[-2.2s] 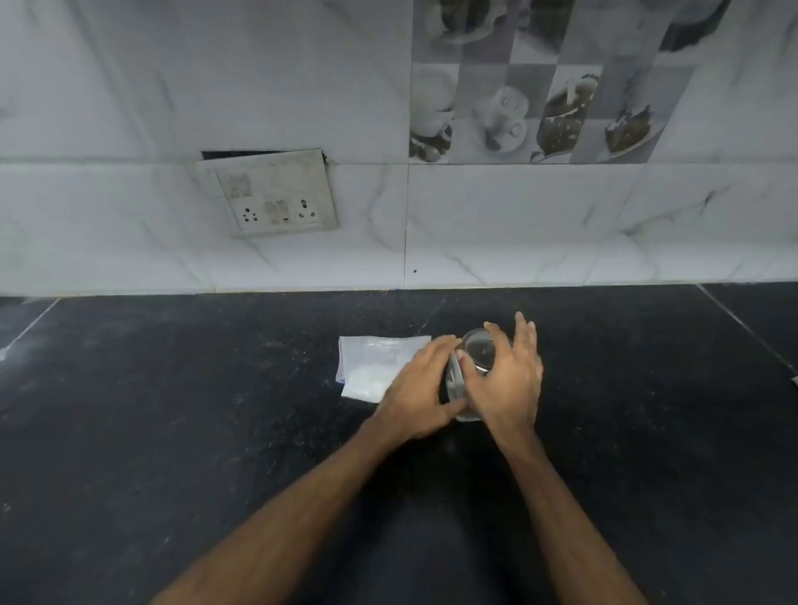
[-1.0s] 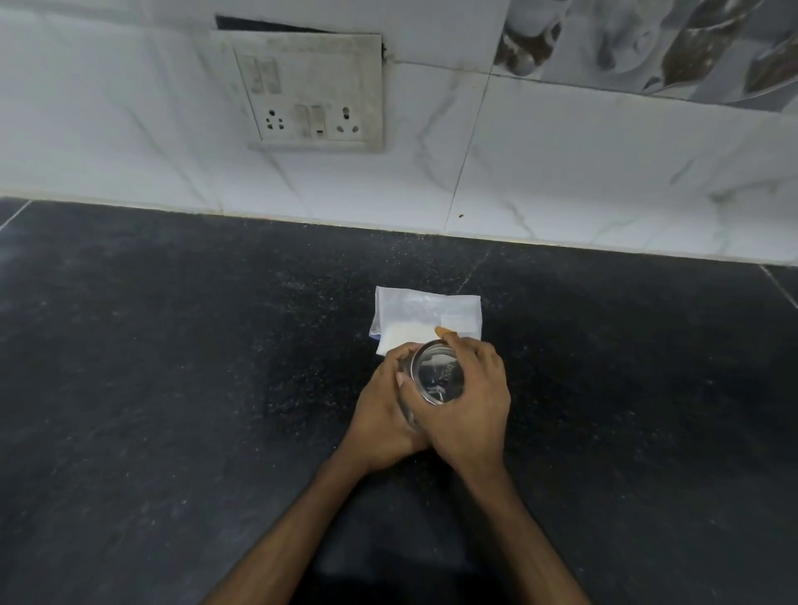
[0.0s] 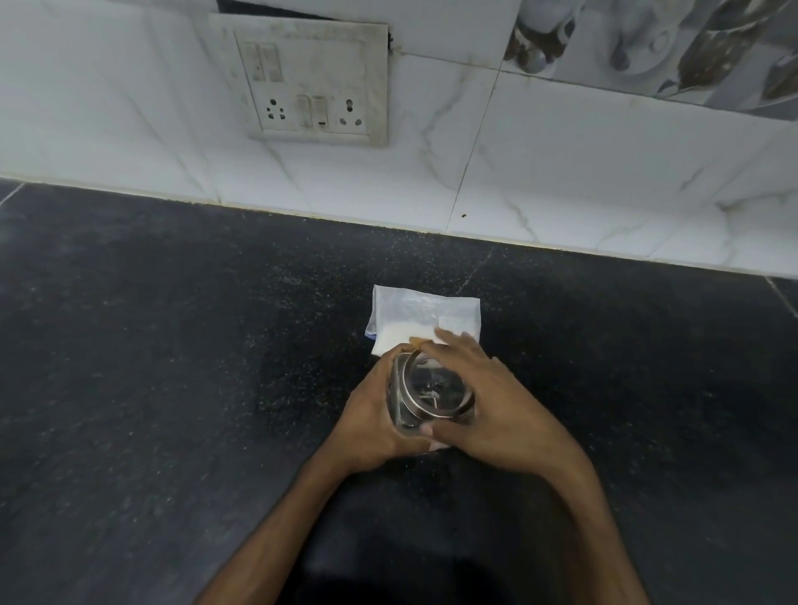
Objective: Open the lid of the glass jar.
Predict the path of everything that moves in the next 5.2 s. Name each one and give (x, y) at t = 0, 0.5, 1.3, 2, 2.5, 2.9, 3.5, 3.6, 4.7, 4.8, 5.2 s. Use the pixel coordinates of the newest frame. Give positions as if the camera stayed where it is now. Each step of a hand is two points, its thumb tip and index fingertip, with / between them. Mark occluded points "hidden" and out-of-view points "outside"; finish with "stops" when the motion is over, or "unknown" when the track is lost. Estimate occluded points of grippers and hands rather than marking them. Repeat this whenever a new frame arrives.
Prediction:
round metal-rimmed jar lid: (438, 383) (434, 381) (433, 382) (436, 380) (436, 380) (436, 384) (434, 385) (435, 381) (474, 358) (517, 365) (525, 425)
right hand: (410, 416)/(412, 333) (402, 405)/(401, 335) (409, 428)/(379, 367) (404, 399)/(415, 333) (403, 399)/(409, 335) (412, 414)/(399, 347) (410, 426)/(396, 343) (407, 417)/(407, 336) (445, 383)/(444, 316) (479, 382)/(510, 341) (497, 437)/(529, 448)

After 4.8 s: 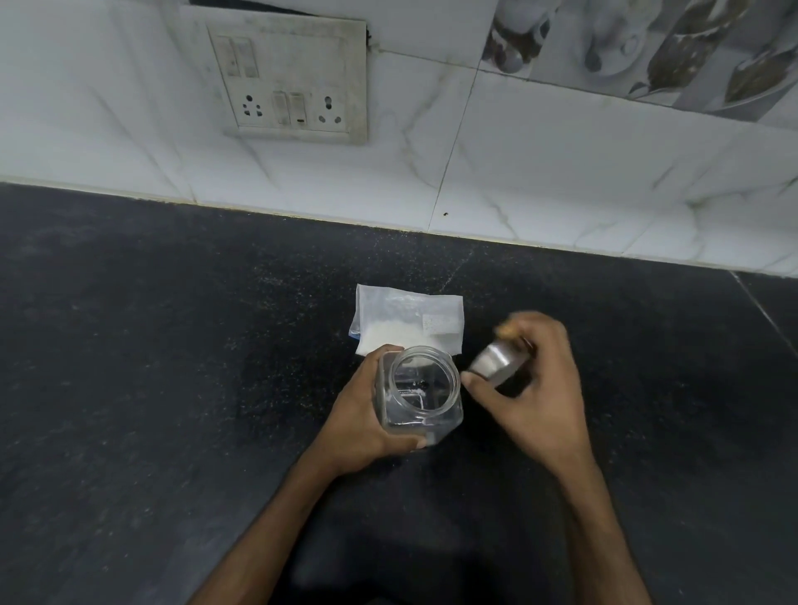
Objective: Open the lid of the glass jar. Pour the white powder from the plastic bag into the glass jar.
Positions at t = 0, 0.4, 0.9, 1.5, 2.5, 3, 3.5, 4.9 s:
round metal-rimmed jar lid: (500, 361) (508, 419) (495, 421) stops
zip bag of white powder: (408, 321) (408, 321) (408, 321) (408, 317) (426, 303) (414, 289) (382, 258) (337, 282)
left hand: (427, 440)/(406, 355) (427, 441)/(411, 355) (408, 410)/(394, 332) (373, 304)/(365, 307) (385, 274)/(372, 263) (356, 246)/(370, 261) (341, 174)/(363, 173) (205, 126)/(230, 122)
right hand: (463, 379)/(493, 337) (482, 432)/(513, 442) (499, 370)/(508, 379) (443, 296)/(462, 285) (457, 286)/(476, 265) (460, 277)/(491, 244) (477, 234)/(499, 202) (470, 247)/(481, 235)

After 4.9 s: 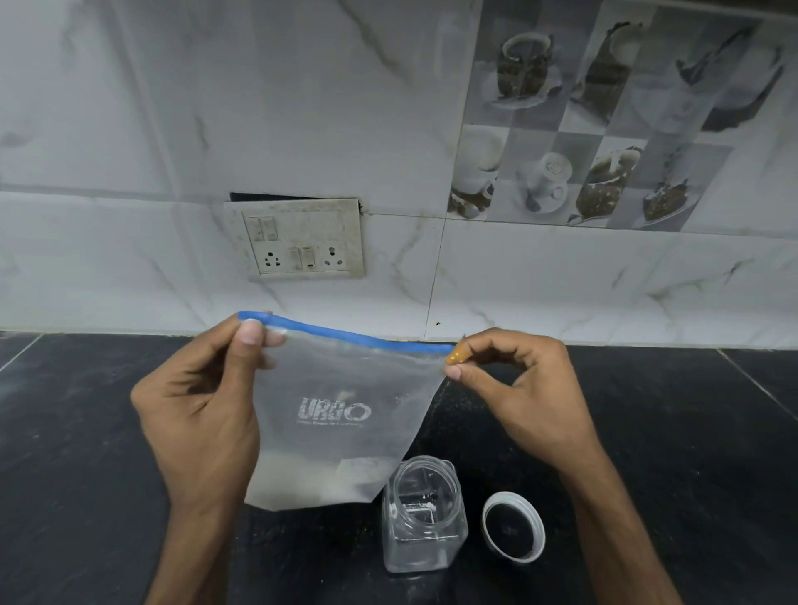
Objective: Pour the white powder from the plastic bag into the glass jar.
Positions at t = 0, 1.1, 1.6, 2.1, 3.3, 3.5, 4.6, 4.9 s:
zip bag of white powder: (339, 413) (469, 491) (439, 453) (460, 445) (535, 411) (533, 416) (523, 427) (523, 425)
left hand: (250, 316)/(266, 312) (441, 436)/(426, 435) (468, 400)/(445, 391) (436, 389)/(426, 382) (467, 397)/(455, 400) (455, 409)/(457, 410) (463, 416)/(459, 418) (454, 416)/(449, 417)
right hand: (443, 369)/(447, 362) (533, 399)/(559, 361) (494, 576)/(473, 496) (545, 558)/(526, 500) (634, 414)/(639, 396) (627, 419)/(661, 386) (610, 430)/(629, 391) (618, 425)/(650, 391)

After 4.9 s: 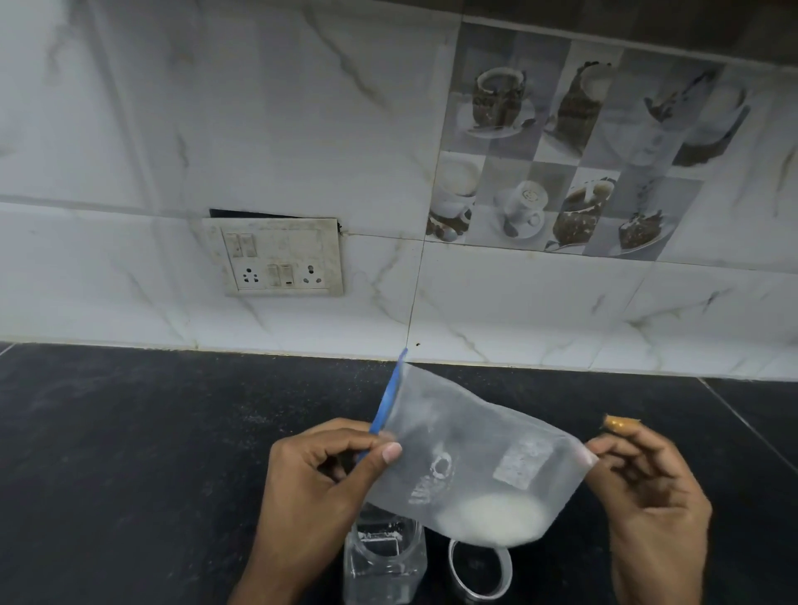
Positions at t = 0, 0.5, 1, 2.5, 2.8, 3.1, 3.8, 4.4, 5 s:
zip bag of white powder: (471, 458) (475, 454) (490, 464) hidden hidden hidden hidden hidden (467, 482)
right hand: (576, 458)/(604, 425) (576, 449)/(564, 428) (577, 465)/(600, 432) unknown

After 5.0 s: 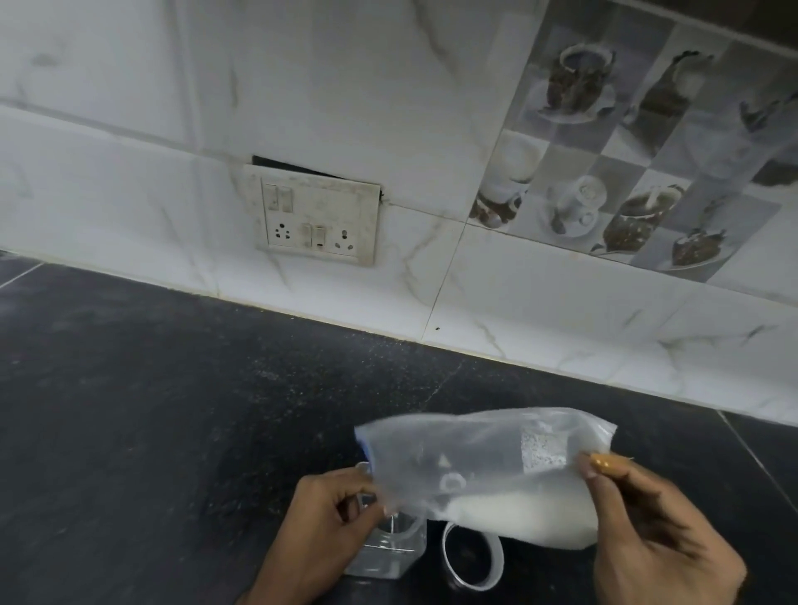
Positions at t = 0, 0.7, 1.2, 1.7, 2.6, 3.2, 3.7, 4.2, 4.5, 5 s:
zip bag of white powder: (486, 476) (470, 448) (489, 460) hidden hidden hidden hidden hidden hidden hidden
left hand: (392, 505)/(405, 510) (388, 498)/(386, 505) (388, 497)/(385, 507) unknown
right hand: (576, 464)/(591, 449) (564, 437)/(569, 408) (563, 495)/(562, 445) unknown

